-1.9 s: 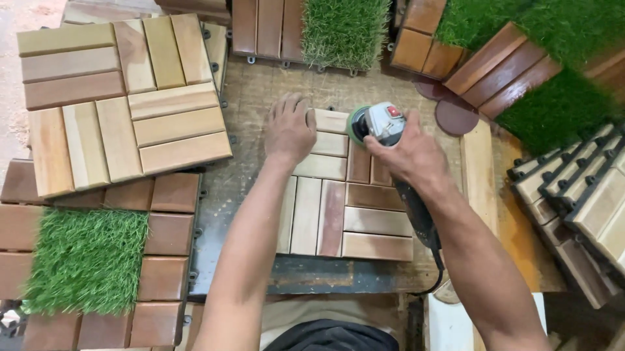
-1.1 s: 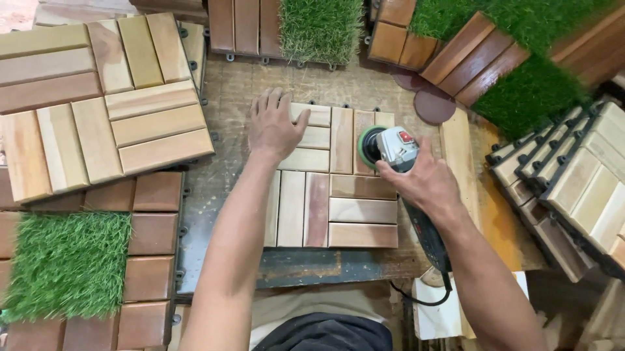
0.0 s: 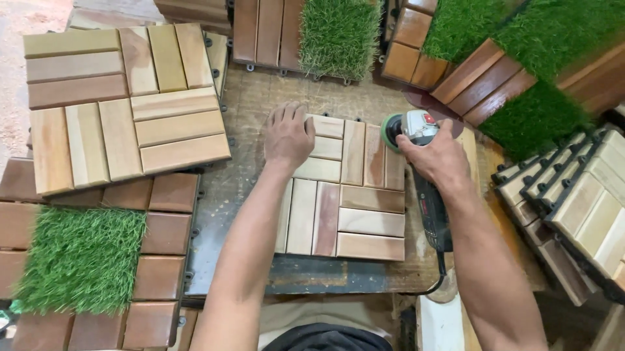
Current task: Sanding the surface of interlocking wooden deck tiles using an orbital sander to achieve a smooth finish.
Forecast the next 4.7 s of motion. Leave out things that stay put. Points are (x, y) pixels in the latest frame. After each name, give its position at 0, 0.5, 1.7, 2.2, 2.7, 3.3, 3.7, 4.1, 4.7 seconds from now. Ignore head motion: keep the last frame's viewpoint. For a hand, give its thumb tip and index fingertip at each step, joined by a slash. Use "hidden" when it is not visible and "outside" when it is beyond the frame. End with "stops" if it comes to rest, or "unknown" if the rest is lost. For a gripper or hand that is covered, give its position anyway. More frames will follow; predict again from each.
corded sander with green pad: (423, 152) (385, 140) (369, 189) (371, 197) (366, 220) (370, 257) (371, 227) (386, 172) (423, 147)
right hand: (399, 140)/(437, 127) (360, 124)/(400, 109) (345, 190)/(377, 162) (347, 201)/(378, 170) (343, 227)/(372, 192) (346, 266)/(374, 223) (348, 235)/(378, 201) (359, 167)/(395, 144) (400, 134)/(440, 123)

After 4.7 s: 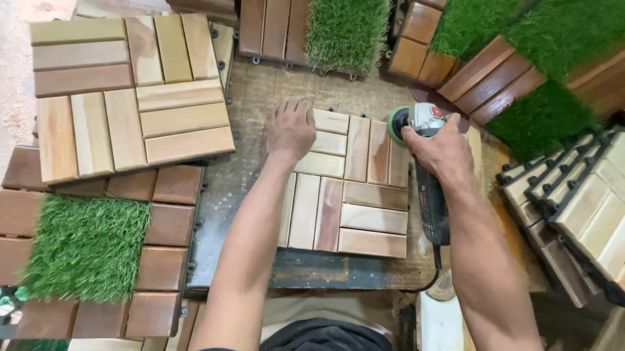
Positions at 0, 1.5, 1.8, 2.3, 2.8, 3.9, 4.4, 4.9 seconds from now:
corded sander with green pad: (428, 144) (435, 159) (394, 148) (394, 156) (418, 177) (398, 182) (434, 191) (397, 197)
left hand: (311, 111)/(307, 105) (317, 131)/(301, 117) (314, 131)/(301, 117) (303, 131)/(300, 119) (307, 131)/(304, 118) stops
right hand: (405, 131)/(446, 121) (417, 139)/(453, 134) (372, 137)/(409, 124) (373, 145)/(409, 135) (395, 166)/(434, 157) (376, 171)/(411, 164) (414, 174)/(451, 170) (378, 188)/(413, 176)

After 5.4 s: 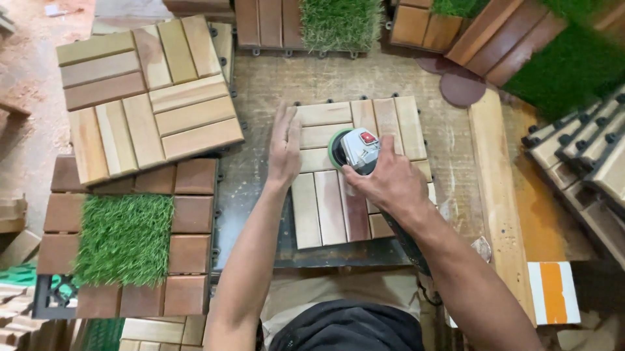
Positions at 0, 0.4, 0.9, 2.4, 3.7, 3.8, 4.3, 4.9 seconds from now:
corded sander with green pad: (368, 171) (345, 173) (320, 167) (313, 137) (432, 138) (437, 154) (423, 185) (399, 192)
left hand: (298, 121)/(297, 107) (298, 198)/(276, 177) (309, 208)/(284, 188) (310, 181)/(286, 160) (315, 160)/(290, 134) stops
right hand: (345, 170)/(381, 148) (322, 176)/(355, 147) (295, 171)/(331, 142) (286, 139)/(323, 109) (406, 128)/(450, 113) (410, 142)/(455, 128) (392, 175)/(437, 159) (371, 189)/(409, 167)

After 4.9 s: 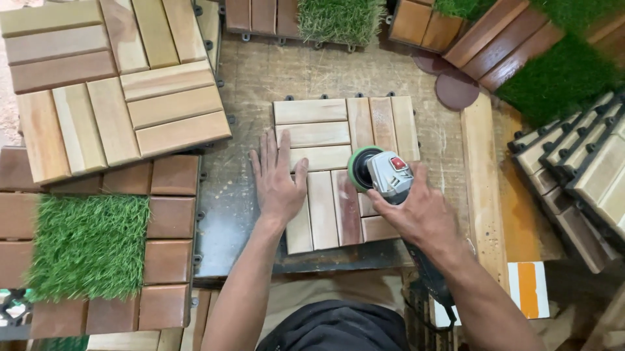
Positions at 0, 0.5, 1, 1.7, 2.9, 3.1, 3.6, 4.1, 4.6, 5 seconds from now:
corded sander with green pad: (398, 198) (453, 204) (444, 231) (406, 254) (388, 258) (391, 233) (363, 175) (350, 235) (325, 251) (322, 180)
left hand: (307, 161)/(287, 132) (312, 163)/(288, 133) (311, 164)/(288, 133) (307, 164)/(288, 133) (303, 162)/(287, 134) (305, 162)/(287, 136) (301, 159)/(277, 135) (265, 156)/(269, 137) (239, 154)/(267, 134) (222, 153)/(256, 131)
right hand: (371, 195)/(408, 172) (427, 195)/(469, 179) (418, 222)/(455, 210) (381, 253)/(422, 220) (365, 262)/(397, 226) (365, 239)/(398, 208) (338, 175)/(372, 146) (329, 249)/(354, 206) (306, 265)/(326, 211) (297, 188)/(328, 152)

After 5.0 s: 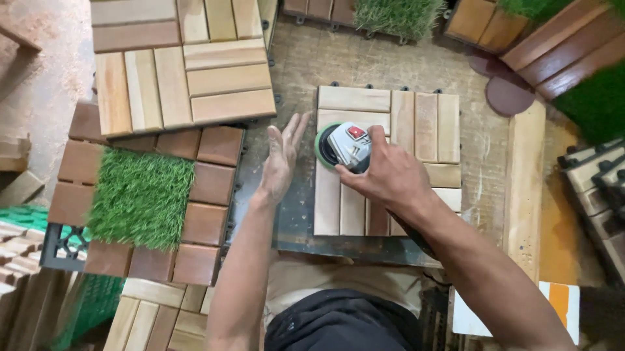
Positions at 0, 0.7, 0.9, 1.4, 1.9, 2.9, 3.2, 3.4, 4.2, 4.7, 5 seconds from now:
corded sander with green pad: (360, 167) (469, 120) (492, 112) (454, 107) (404, 98) (417, 102) (455, 106) (472, 112) (488, 167) (484, 142) (484, 108)
left hand: (269, 130)/(300, 113) (385, 170)/(355, 128) (400, 176)/(375, 130) (407, 206)/(400, 154) (410, 237)/(410, 183) (398, 189)/(376, 148) (392, 137)/(367, 99) (392, 112)/(371, 83) (390, 101)/(377, 80) (392, 122)/(377, 90) (389, 119)/(377, 89)
right hand: (335, 172)/(369, 140) (446, 103)/(491, 95) (469, 91)/(523, 84) (428, 88)/(482, 74) (378, 86)/(432, 58) (394, 88)/(443, 72) (431, 88)/(480, 81) (452, 95)/(503, 86) (466, 150)/(510, 144) (461, 123)/(504, 117) (465, 94)/(505, 84)

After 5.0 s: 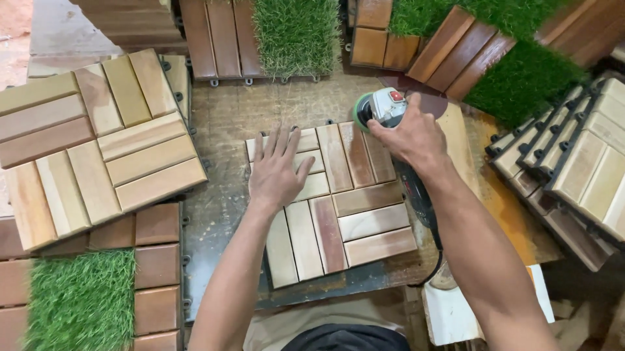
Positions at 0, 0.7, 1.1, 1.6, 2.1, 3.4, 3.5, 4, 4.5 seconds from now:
corded sander with green pad: (395, 131) (397, 195) (377, 164) (364, 158) (360, 199) (325, 198) (316, 197) (296, 220) (321, 270)
left hand: (315, 158)/(299, 132) (311, 158)/(296, 133) (323, 186)/(302, 157) (318, 179)/(299, 153) (289, 184)/(268, 159) (258, 144)/(263, 136) (240, 142)/(250, 134) (230, 146)/(246, 136) (231, 148)/(246, 138)
right hand: (374, 123)/(409, 105) (372, 192)/(407, 164) (351, 162)/(388, 137) (338, 155)/(372, 128) (335, 206)/(364, 170) (299, 203)/(331, 170) (289, 206)/(321, 169) (272, 231)/(298, 187) (300, 289)/(317, 236)

